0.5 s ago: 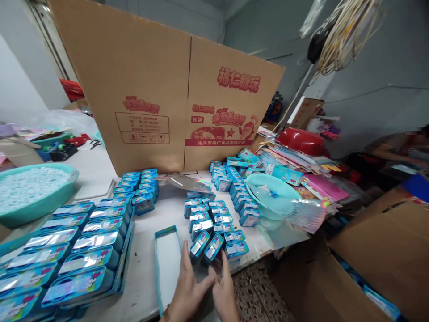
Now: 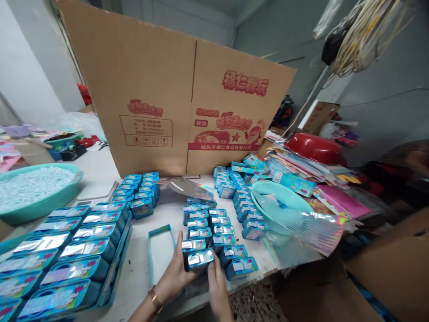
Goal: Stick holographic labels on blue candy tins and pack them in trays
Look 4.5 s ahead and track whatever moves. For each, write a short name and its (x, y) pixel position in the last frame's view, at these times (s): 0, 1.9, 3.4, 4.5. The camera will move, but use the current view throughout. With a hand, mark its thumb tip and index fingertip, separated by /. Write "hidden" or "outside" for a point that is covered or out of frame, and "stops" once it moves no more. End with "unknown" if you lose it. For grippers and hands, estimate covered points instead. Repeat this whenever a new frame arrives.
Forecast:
shallow blue cardboard tray: (162, 253) (162, 253) hidden (167, 268)
row of blue candy tins: (198, 240) (180, 249) (163, 251) (163, 246)
left hand: (200, 268)/(180, 231) (186, 284)/(166, 224) unknown
right hand: (211, 263)/(211, 250) (198, 220)/(185, 212) (164, 217)/(165, 219) (164, 289)/(146, 277)

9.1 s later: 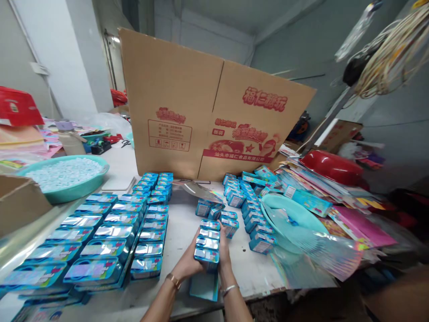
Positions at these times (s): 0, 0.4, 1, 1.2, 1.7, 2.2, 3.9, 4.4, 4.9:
shallow blue cardboard tray: (204, 282) (204, 282) (208, 271) (207, 270) (207, 271) (204, 269) hidden (175, 256) (175, 256)
row of blue candy tins: (208, 243) (209, 237) (208, 237) (208, 236) (208, 236) (207, 236) (176, 228) stops
pair of blue candy tins: (229, 223) (229, 223) (233, 227) (245, 257) (204, 269) (204, 267) (175, 256) stops
shallow blue cardboard tray: hidden hidden hidden hidden hidden hidden (23, 293) (132, 278) (206, 268)
left hand: (208, 267)/(205, 224) (209, 263)/(199, 228) (203, 262)/(194, 238) (197, 275)/(193, 255) (200, 289)/(197, 260) (202, 285)/(194, 258) outside unknown

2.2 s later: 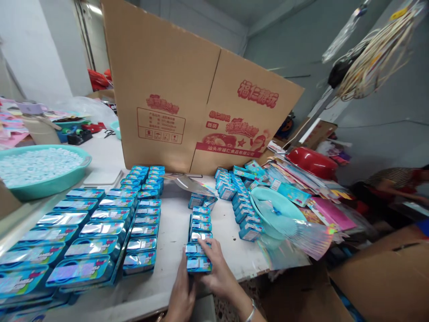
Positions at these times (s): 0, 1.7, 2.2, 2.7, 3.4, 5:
shallow blue cardboard tray: (198, 260) hidden (169, 249) (169, 249) (169, 249) hidden
row of blue candy tins: (200, 229) (170, 222) stops
pair of blue candy tins: (198, 259) (169, 249) stops
shallow blue cardboard tray: hidden outside (123, 275) (199, 259) (217, 247) (209, 246)
pair of blue candy tins: (202, 202) (202, 202) (202, 202) (200, 203) (218, 205) (212, 221)
left hand: (196, 275)/(188, 251) outside unknown

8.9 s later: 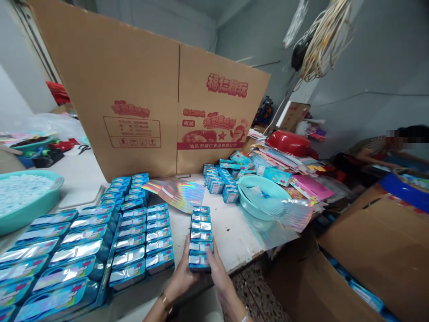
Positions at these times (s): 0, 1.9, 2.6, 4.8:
pair of blue candy tins: (201, 216) (139, 203) stops
row of blue candy tins: (200, 245) (140, 237) stops
shallow blue cardboard tray: (230, 165) (231, 162) (208, 203) hidden
right hand: (209, 245)/(209, 233) (233, 172)/(232, 169) (209, 208)/(209, 209) unknown

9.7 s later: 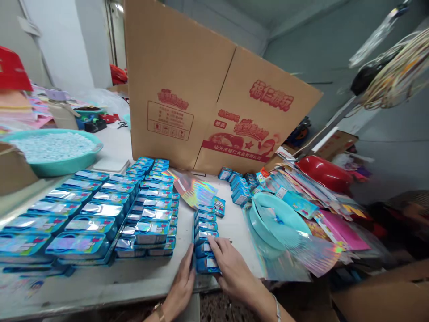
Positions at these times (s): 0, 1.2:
right hand: (221, 275)/(206, 237) (208, 249)/(206, 233)

